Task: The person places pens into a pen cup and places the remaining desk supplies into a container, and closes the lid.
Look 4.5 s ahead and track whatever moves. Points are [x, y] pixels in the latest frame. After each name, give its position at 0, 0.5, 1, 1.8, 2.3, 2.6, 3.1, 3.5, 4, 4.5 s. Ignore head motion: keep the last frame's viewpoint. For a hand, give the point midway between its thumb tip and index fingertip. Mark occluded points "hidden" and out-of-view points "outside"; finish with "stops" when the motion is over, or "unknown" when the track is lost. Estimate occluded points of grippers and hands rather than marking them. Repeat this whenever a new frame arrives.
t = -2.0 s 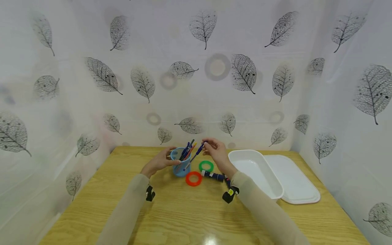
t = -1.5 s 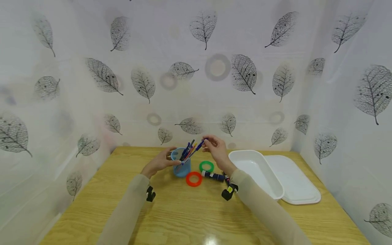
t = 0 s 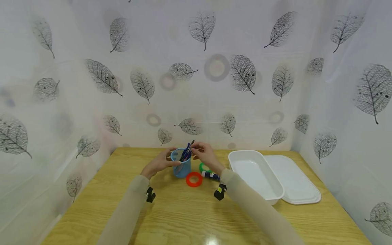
left hand: [178, 155] [178, 155] [178, 155] [178, 155] [179, 155] [179, 155] [178, 151] [175, 147] [180, 147] [196, 155]
right hand: [190, 149] [189, 151] [191, 150] [191, 151] [196, 150] [204, 151] [220, 157] [232, 155] [249, 155] [267, 157]

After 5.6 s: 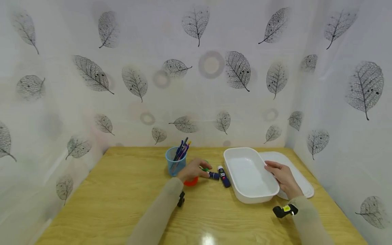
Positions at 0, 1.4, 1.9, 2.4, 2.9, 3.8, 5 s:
dark blue glue stick: [210, 175] [210, 173] [211, 168] [218, 166] [231, 165] [252, 174] [248, 184]
left hand: [211, 173] [211, 175] [213, 170] [219, 166] [231, 166] [252, 175] [252, 175]

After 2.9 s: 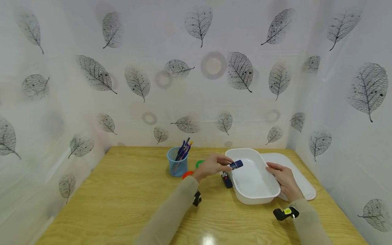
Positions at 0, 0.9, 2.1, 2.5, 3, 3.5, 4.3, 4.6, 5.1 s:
dark blue glue stick: [233, 166] [253, 175] [249, 184] stops
left hand: [233, 167] [254, 176] [253, 176] [246, 171] [231, 168] [227, 173] [225, 179] [222, 181] [221, 184]

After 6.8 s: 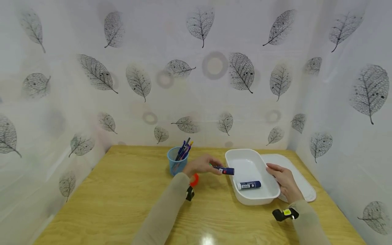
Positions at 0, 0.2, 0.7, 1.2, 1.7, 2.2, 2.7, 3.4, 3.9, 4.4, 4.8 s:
dark blue glue stick: [224, 171] [227, 172] [237, 170] [243, 167] [248, 169] [249, 169] [238, 165] stops
left hand: [223, 173] [226, 174] [238, 172] [244, 169] [248, 170] [249, 170] [247, 167] [239, 165] [233, 164] [221, 165] [211, 169]

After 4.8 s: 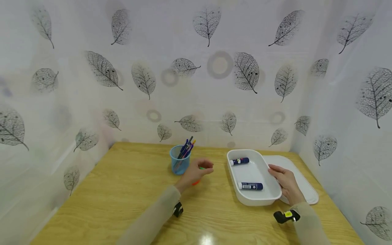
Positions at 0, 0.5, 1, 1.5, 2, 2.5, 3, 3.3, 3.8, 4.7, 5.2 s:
orange-red tape roll: [195, 181] [195, 181] [195, 181] [192, 177] [193, 179] [196, 184] [196, 185] [196, 186] [197, 186] [199, 180] [207, 172]
left hand: [213, 168] [199, 171] [193, 176] [189, 180] [189, 185] [191, 191] [191, 192] [191, 192] [193, 192] [198, 186] [205, 179]

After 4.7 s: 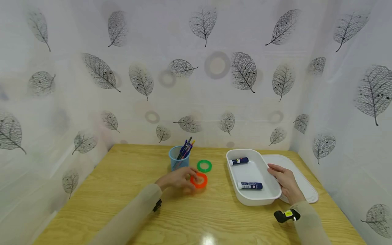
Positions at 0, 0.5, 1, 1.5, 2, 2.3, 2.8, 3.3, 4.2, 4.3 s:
orange-red tape roll: [198, 180] [206, 173] [215, 169] [222, 168] [230, 166] [233, 165] [240, 166] [242, 165] [241, 176] [241, 176]
left hand: [197, 187] [205, 180] [214, 175] [222, 175] [231, 173] [234, 171] [241, 171] [244, 171] [241, 166] [240, 166]

